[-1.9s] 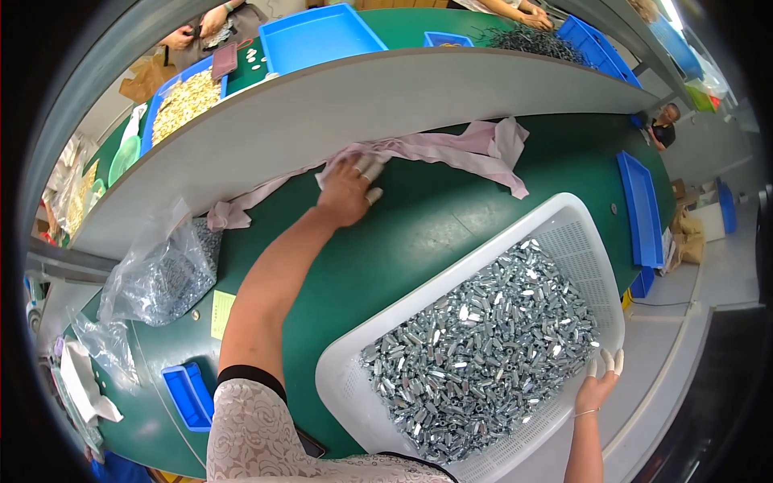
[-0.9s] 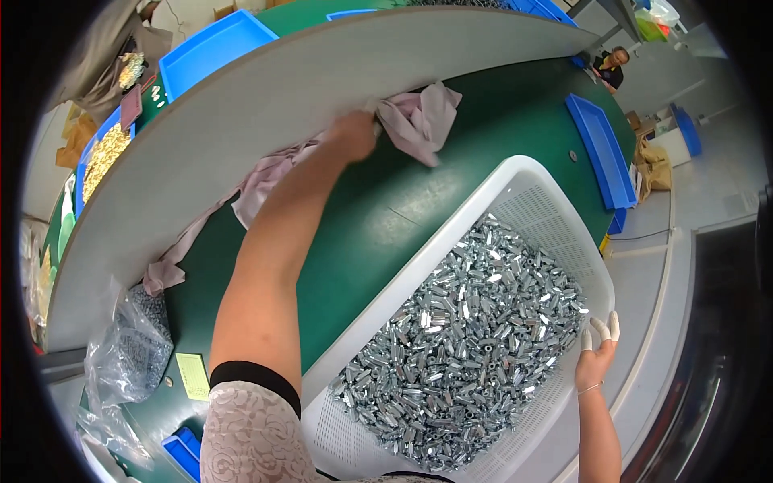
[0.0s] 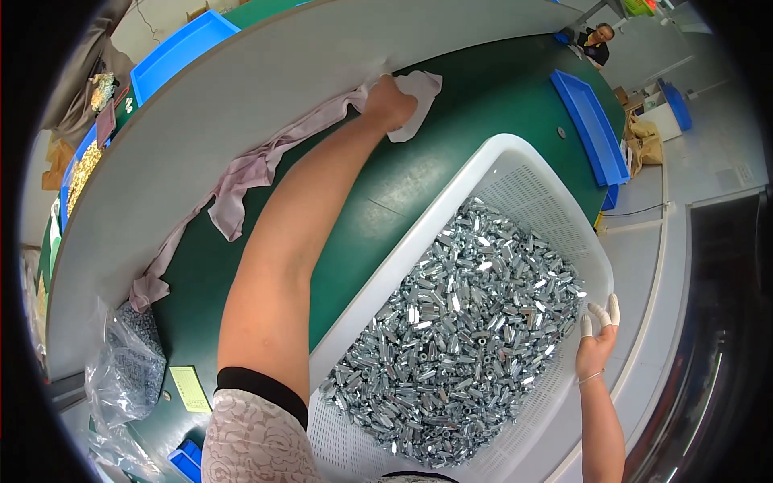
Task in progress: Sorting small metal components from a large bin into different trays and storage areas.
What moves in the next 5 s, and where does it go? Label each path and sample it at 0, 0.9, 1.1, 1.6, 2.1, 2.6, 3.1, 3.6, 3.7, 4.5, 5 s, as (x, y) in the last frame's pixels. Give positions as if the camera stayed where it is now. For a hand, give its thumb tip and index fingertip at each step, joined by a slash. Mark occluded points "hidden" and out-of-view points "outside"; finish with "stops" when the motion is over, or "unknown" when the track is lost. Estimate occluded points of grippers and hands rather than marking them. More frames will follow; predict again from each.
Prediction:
pink cloth strip: (308, 124) (294, 133) (290, 142) stops
white perforated plastic basket: (457, 324) (449, 325) (443, 327) (442, 323) (463, 358) (448, 336) (448, 342) (442, 338) stops
pile of small silver metal parts: (454, 338) (451, 339) (451, 335) (449, 331) (469, 364) (460, 345) (463, 351) (455, 350) stops
left hand: (404, 98)/(394, 88) (384, 104)/(374, 99) (356, 165)/(359, 146) (273, 423)/(252, 392) (411, 471)/(376, 450) (418, 459)/(389, 456) (422, 463)/(397, 460) stops
right hand: (586, 321)/(591, 308) (586, 321)/(590, 308) (584, 316)/(588, 304) (578, 304)/(585, 291) (582, 282)/(596, 264) (567, 242)/(561, 225) stops

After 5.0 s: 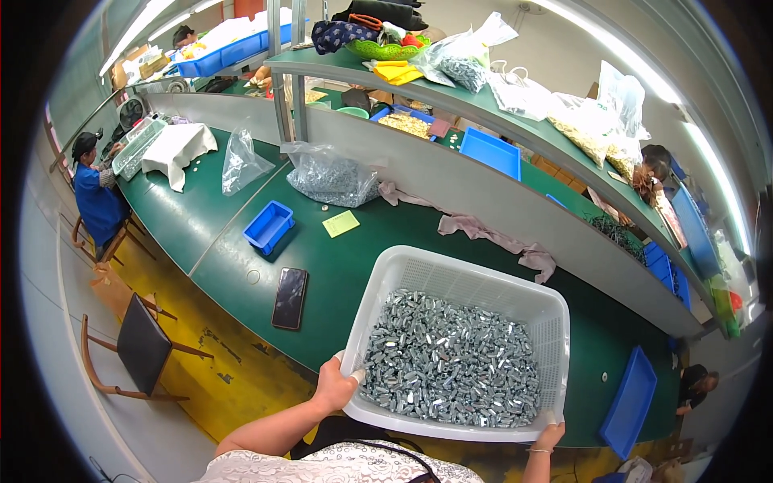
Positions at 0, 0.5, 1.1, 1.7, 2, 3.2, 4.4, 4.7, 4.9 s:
white perforated plastic basket: (454, 345) (460, 348) (465, 355) (466, 359) (462, 357) (467, 364) (485, 303) (488, 295) (485, 285)
pile of small silver metal parts: (449, 360) (454, 361) (463, 366) (465, 372) (461, 370) (467, 376) (483, 274) (486, 258) (479, 247)
left hand: (362, 373)/(357, 357) (360, 372)/(355, 359) (343, 372)/(339, 369) (344, 397)/(344, 381) (341, 402)/(340, 386) (366, 433)/(379, 421) (404, 299)/(401, 281) (419, 272)/(401, 256) (425, 258)/(403, 242)
right hand: (551, 414)/(554, 407) (551, 415)/(553, 408) (557, 413)/(553, 394) (555, 407)/(558, 384) (555, 412)/(558, 392) (535, 423)/(534, 416) (574, 312)/(572, 299) (572, 292)/(572, 281) (567, 279)/(570, 270)

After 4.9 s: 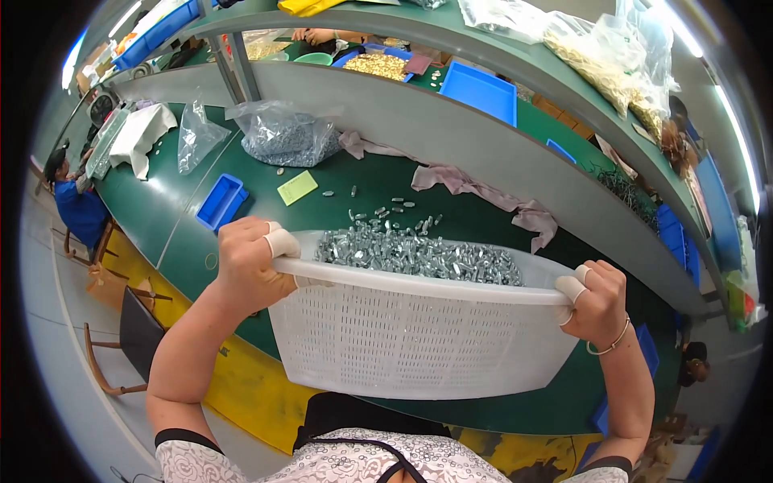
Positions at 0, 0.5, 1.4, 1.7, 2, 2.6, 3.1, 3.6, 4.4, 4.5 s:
white perforated plastic basket: (417, 316) (417, 271) (420, 277) (427, 278) (428, 275) (434, 240) (427, 211) (423, 225) (429, 199) (422, 204)
pile of small silver metal parts: (413, 254) (405, 192) (459, 188) (451, 186) (450, 184) hidden hidden hidden (341, 324) (341, 324)
left hand: (327, 274)/(288, 256) (336, 212)/(302, 195) (288, 184)/(294, 174) (315, 194)/(312, 187) (301, 195)/(303, 194) (293, 215)/(285, 218) (270, 220)/(264, 222) (314, 193)/(307, 197) (298, 163)/(298, 167) (301, 144)/(302, 147)
right hand: (562, 298)/(567, 288) (551, 245)/(561, 238) (576, 264)/(564, 250) (574, 277)/(559, 267) (572, 270)/(561, 264) (564, 239)/(562, 241) (567, 227)/(565, 229) (538, 243)/(537, 244) (565, 273)/(566, 269) (571, 283)/(571, 278)

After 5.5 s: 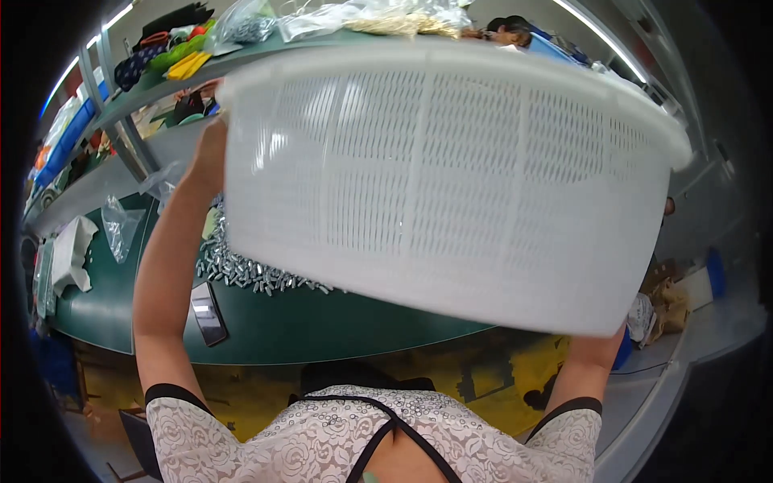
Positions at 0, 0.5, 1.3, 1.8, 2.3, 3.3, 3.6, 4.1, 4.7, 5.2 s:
white perforated plastic basket: (447, 187) (572, 323) (552, 340) (561, 425) (540, 432) (609, 391) (625, 384) (648, 351) (662, 337) (682, 296)
left hand: (255, 149)/(262, 146) (397, 227)/(408, 225) (467, 290)/(480, 260) (508, 342)/(509, 329) (508, 301)/(505, 297) (592, 218)/(585, 223) (683, 237)/(686, 246) (705, 261)/(709, 265) (692, 238)/(697, 240) (670, 250)/(667, 249)
right hand: (636, 215)/(629, 207) (659, 358)/(676, 350) (584, 438)/(584, 430) outside (561, 459)/(562, 464) (623, 424)/(627, 423) (638, 413)/(642, 412) (657, 380)/(659, 379) (674, 354)/(676, 355) (692, 314)/(694, 313)

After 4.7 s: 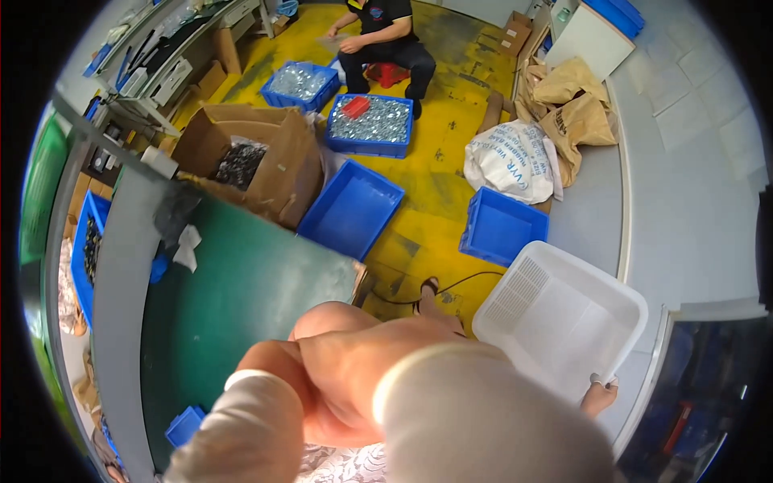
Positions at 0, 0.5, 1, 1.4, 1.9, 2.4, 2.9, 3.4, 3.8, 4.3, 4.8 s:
white perforated plastic basket: (560, 324) (579, 153) (563, 36) (559, 5) outside outside outside outside outside outside outside
left hand: (303, 438)/(360, 473) (457, 88)/(450, 88) (479, 38)/(458, 32) (499, 3)/(500, 7) outside outside outside outside outside outside outside
right hand: (595, 377)/(603, 373) (632, 204)/(640, 198) (624, 75)/(632, 74) (611, 28)/(618, 28) outside outside outside outside outside outside outside

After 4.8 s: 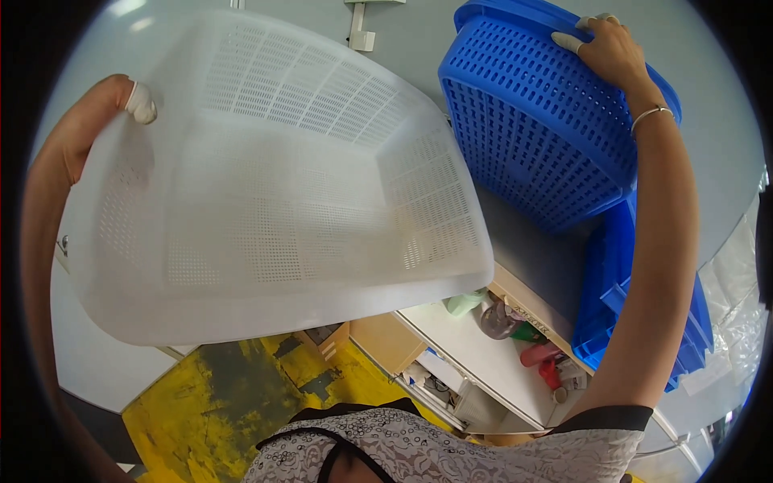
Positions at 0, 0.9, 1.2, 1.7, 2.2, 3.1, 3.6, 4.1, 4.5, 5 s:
white perforated plastic basket: (284, 193) (342, 202) (374, 213) (405, 242) (430, 254) (431, 302) (533, 275) (498, 243) (479, 209) hidden
stack of blue perforated baskets: (550, 118) (570, 126) (544, 88) (425, 109) (443, 146) (494, 208) (583, 199) (551, 177) (530, 154) hidden
left hand: (144, 104)/(152, 106) (205, 130)/(204, 147) (215, 135)/(244, 148) (234, 128)/(288, 160) (270, 127)/(334, 167) (453, 302)/(495, 321) (550, 252)/(563, 283) (521, 227)/(529, 223) (341, 357)/(337, 362) (462, 423)/(458, 425)
right hand: (559, 38)/(584, 24) (633, 68)/(602, 41) outside (269, 43)/(289, 26) (312, 114)/(340, 83) (506, 232)/(526, 188) (588, 207)/(597, 180) (533, 163)/(562, 137) outside outside

